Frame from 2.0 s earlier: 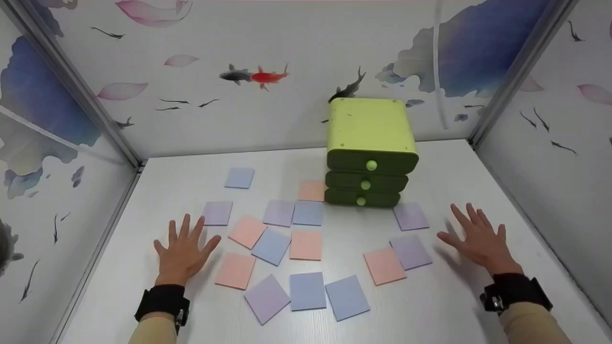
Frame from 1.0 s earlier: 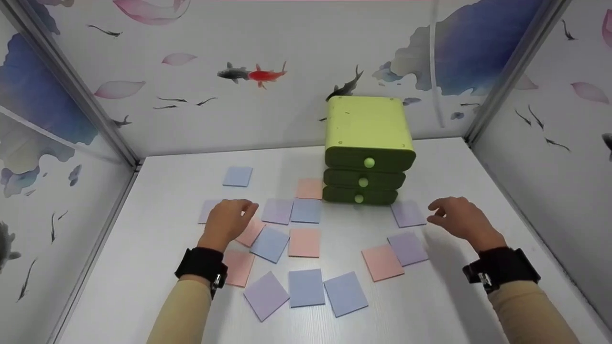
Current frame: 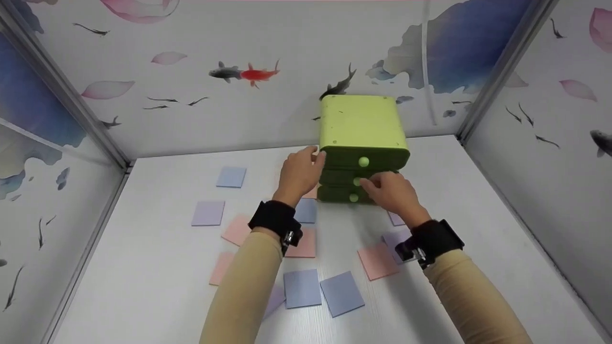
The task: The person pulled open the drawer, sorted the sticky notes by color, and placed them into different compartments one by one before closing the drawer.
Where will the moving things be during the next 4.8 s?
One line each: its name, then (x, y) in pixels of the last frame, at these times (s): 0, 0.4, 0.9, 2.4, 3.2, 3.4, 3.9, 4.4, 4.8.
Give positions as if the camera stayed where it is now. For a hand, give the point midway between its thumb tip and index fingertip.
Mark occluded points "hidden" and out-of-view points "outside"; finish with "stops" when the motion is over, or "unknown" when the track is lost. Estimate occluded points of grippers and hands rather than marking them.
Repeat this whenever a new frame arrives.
dark green drawer with round knob: (364, 158) (364, 158) (365, 157) (367, 168) (366, 173) (367, 174) (367, 176) stops
right hand: (371, 191) (367, 176) (368, 171) (368, 186) (370, 197) (371, 198) (370, 202) stops

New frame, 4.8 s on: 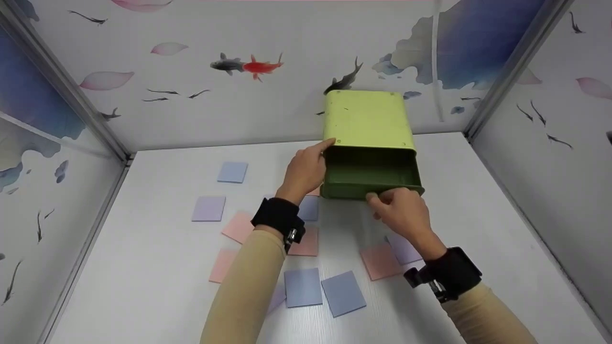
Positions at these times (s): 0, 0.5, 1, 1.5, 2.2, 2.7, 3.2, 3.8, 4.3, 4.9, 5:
purple sticky note pad: (403, 214) (403, 214) (403, 214) (403, 214) (403, 214) (403, 214) (404, 210) (404, 211) (413, 210) (428, 201) (431, 197)
right hand: (375, 207) (375, 211) (378, 221) (411, 234) (423, 214) (415, 217) (414, 218) (424, 214) (431, 210) (445, 197) (449, 193)

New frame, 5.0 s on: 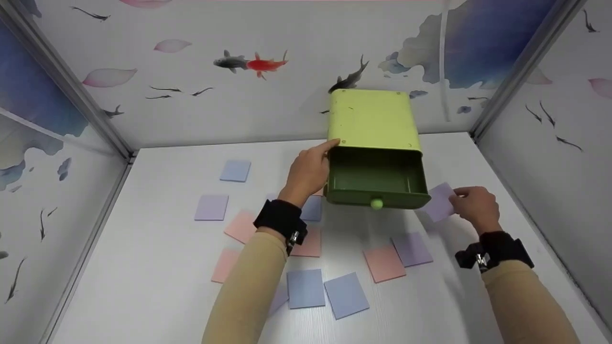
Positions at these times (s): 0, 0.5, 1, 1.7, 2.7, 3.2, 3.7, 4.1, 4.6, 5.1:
purple sticky note pad: (439, 203) (452, 187) (457, 168) (403, 155) (354, 174) (350, 178) stops
right hand: (455, 195) (469, 177) (473, 154) (416, 139) (360, 162) (355, 170) (354, 173) (356, 176) (363, 173) (376, 169)

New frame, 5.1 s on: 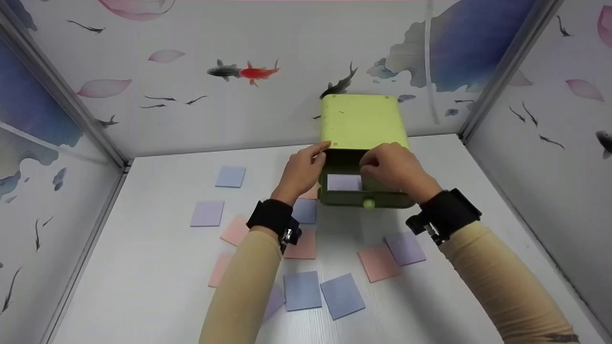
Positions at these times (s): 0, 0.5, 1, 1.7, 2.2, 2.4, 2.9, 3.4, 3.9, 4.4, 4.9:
purple sticky note pad: (404, 248) (404, 248) (404, 248) (404, 248) (404, 248) (404, 248) (408, 249) (408, 251) (410, 249) (417, 246) (426, 237)
right hand: (367, 170) (396, 161) (422, 167) (415, 216) (404, 236) (402, 243) (402, 247) (403, 247) (406, 239) (415, 234) (425, 226)

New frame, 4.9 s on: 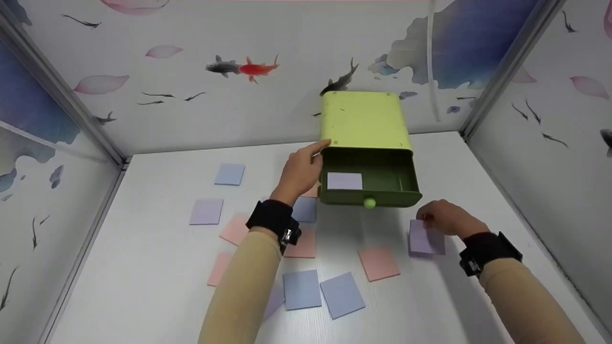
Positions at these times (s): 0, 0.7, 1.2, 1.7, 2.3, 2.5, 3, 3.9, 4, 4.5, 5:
purple sticky note pad: (427, 237) (436, 218) (446, 207) (451, 192) (438, 169) (430, 165) (402, 166) (385, 178) stops
right hand: (425, 225) (432, 204) (442, 194) (447, 179) (433, 156) (425, 152) (401, 153) (386, 171) (385, 174) (385, 177) (386, 179)

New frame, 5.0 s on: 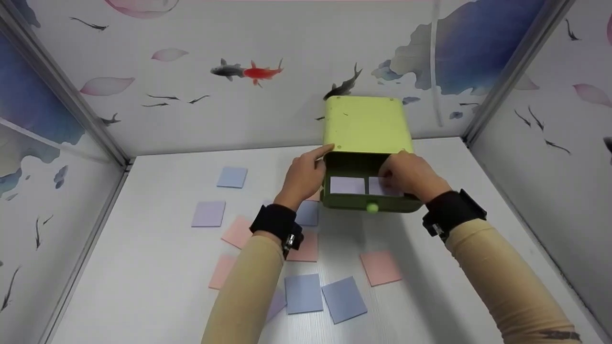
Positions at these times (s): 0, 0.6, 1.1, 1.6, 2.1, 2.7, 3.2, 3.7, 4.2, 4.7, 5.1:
left hand: (333, 154) (332, 154) (333, 154) (333, 154) (333, 155) (333, 155) (333, 154) (329, 155) (290, 188) (275, 210) (285, 217)
right hand: (388, 184) (387, 180) (394, 176) (414, 170) (438, 180) (431, 220) (427, 205) (422, 175) (418, 157) (414, 159) (413, 161)

